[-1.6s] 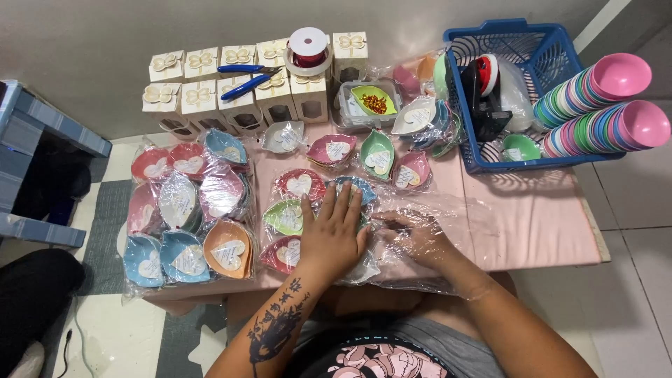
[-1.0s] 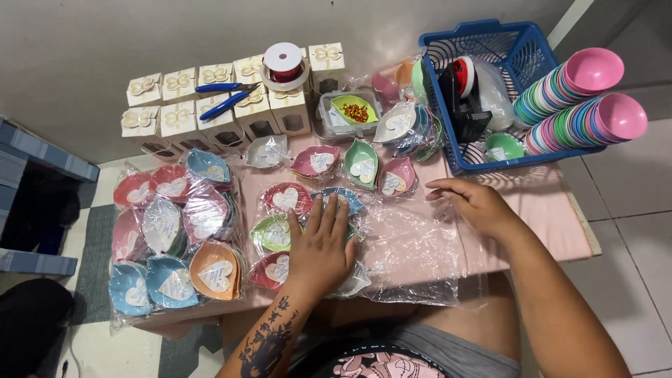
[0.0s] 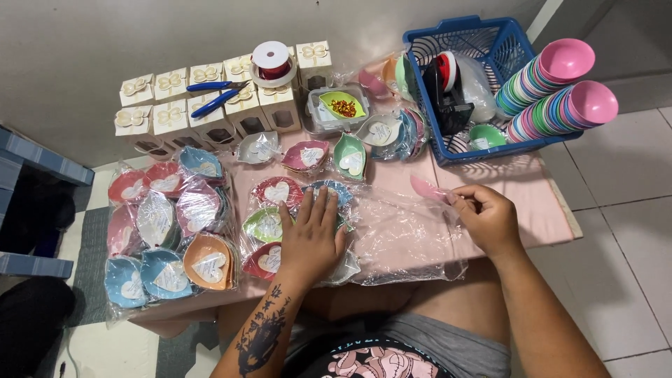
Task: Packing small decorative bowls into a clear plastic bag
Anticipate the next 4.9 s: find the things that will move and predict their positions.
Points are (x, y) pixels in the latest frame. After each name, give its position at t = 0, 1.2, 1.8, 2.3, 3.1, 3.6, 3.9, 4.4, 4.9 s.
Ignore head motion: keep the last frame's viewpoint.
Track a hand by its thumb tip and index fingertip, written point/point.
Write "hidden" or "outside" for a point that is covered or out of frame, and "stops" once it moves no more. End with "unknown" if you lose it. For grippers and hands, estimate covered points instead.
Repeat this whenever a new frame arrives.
pink leaf-shaped bowl: (430, 190) (393, 229) (373, 208) (366, 206) (355, 201) (342, 198) (341, 197) (338, 198) (329, 196)
left hand: (343, 227)/(332, 196) (341, 226)/(331, 195) (341, 228)/(331, 197) (340, 227)/(330, 195) (343, 231)/(349, 202) (344, 232)/(352, 205) (346, 234)/(353, 207) (343, 232)/(343, 203) (345, 234)/(347, 204)
right hand: (451, 199)/(452, 197) (425, 249)/(411, 235) (399, 218)/(391, 212) (396, 223)/(383, 215) (366, 215)/(372, 186) (359, 208)/(361, 191) (357, 209)/(359, 192) (361, 204)/(365, 197) (355, 210)/(352, 194)

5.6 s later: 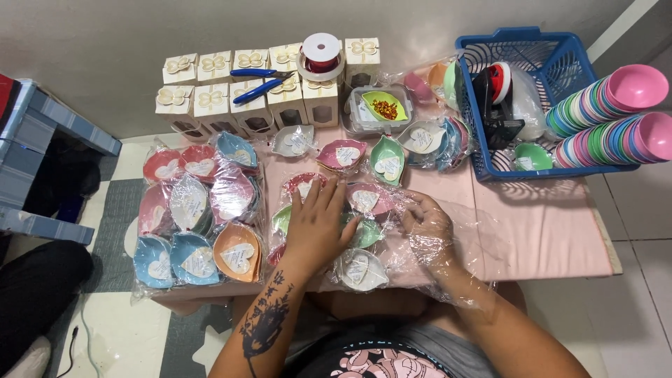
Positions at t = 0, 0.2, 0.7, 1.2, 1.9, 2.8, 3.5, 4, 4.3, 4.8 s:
left hand: (358, 218)/(341, 183) (358, 220)/(340, 181) (364, 234)/(344, 185) (363, 234)/(344, 186) (367, 234)/(340, 185) (357, 221)/(359, 199) (356, 223)/(362, 204) (383, 226)/(373, 187) (387, 231)/(372, 188) (380, 225)/(371, 188)
right hand: (401, 207)/(400, 190) (399, 207)/(400, 192) (378, 214)/(384, 189) (391, 204)/(392, 190) (396, 208)/(394, 202) (381, 214)/(384, 208) (381, 207)/(382, 202) (394, 201)/(386, 194) (398, 204)/(393, 193) (387, 214)/(386, 206)

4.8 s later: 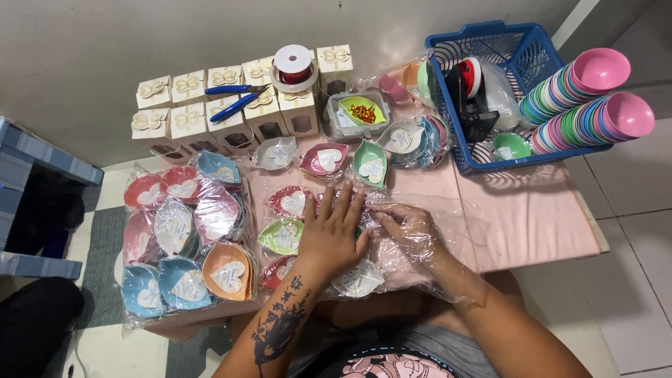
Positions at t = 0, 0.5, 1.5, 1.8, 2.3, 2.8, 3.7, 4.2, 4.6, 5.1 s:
pink leaf-shaped bowl: (364, 207) (360, 206) (350, 206) stops
left hand: (369, 228)/(358, 193) (369, 228)/(357, 192) (353, 225)/(335, 193) stops
right hand: (375, 216)/(374, 209) (373, 224)/(377, 214) (374, 221)/(376, 209) (372, 222)/(373, 208) (447, 230)/(440, 209) (440, 161)/(436, 153) (412, 157)/(402, 111) (403, 164)/(393, 124) (408, 158)/(383, 129) (393, 171)/(368, 156)

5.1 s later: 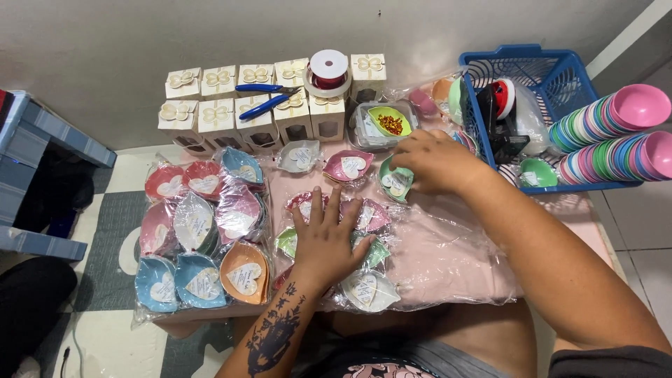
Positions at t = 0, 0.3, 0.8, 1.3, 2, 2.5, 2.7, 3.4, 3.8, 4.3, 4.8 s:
green leaf-shaped bowl: (395, 180) (398, 181) (397, 177) (402, 172) (547, 251) (467, 268) (429, 256) (423, 239) (408, 237) (406, 230) (412, 230)
left hand: (371, 237)/(357, 201) (370, 237)/(356, 200) (372, 238)/(346, 195) (371, 237)/(349, 200) (371, 237)/(364, 203) (371, 238)/(364, 204) (373, 240)/(365, 208) (368, 250)/(361, 211) (390, 242)/(391, 211) (395, 246)/(401, 222) (390, 247)/(398, 224)
right hand: (418, 187)/(394, 169) (416, 196)/(385, 160) (398, 194)/(404, 156) (401, 192)/(409, 152) (554, 267)/(549, 248) (493, 291)/(485, 284) (461, 280)/(448, 267) (456, 257)/(442, 244) (434, 258)/(431, 243) (422, 248)/(414, 238) (406, 254)/(402, 246)

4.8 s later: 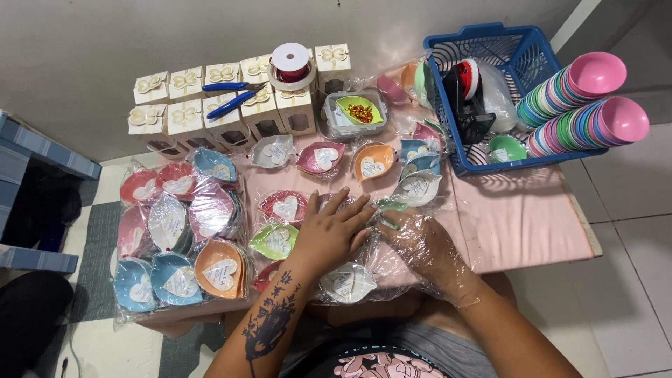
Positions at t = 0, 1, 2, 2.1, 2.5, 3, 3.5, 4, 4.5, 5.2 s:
orange leaf-shaped bowl: (373, 162) (373, 162) (433, 169) (463, 182) (516, 239) (409, 259) (387, 253) stops
left hand: (367, 231)/(373, 209) (366, 232)/(376, 221) (369, 231)/(377, 221) (369, 232)/(378, 223) (369, 234)/(375, 216) (368, 232)/(376, 212) (376, 251)/(380, 221) (376, 246)/(386, 231) (384, 264)/(389, 231) (382, 260)/(386, 232)
right hand: (383, 237)/(379, 229) (421, 170)/(412, 169) (436, 192)/(443, 188) (462, 208)/(469, 201) (528, 264)/(535, 255) (428, 278)/(419, 272) (401, 278)/(402, 265) (402, 272)/(405, 230) (403, 259)/(403, 213) (500, 260)/(485, 255)

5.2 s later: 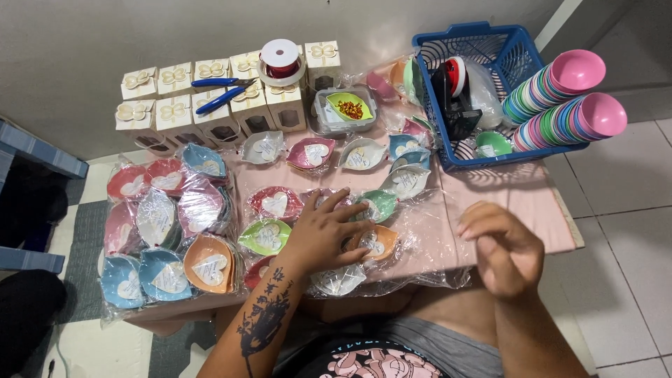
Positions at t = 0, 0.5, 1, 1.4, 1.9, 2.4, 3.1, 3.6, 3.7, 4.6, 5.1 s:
white leaf-shaped bowl: (361, 155) (361, 155) (361, 155) (361, 155) (355, 156) (400, 163) (440, 253) (412, 263) (410, 266) (405, 252) (408, 254)
left hand: (368, 251)/(372, 224) (367, 251)/(373, 223) (364, 250)/(371, 223) (365, 250)/(371, 225) (363, 249)/(371, 223) (370, 264)/(371, 223) (372, 264)/(378, 229) (366, 282)/(373, 242) (368, 284)/(376, 240) (392, 267)/(386, 270) (393, 274)/(392, 260)

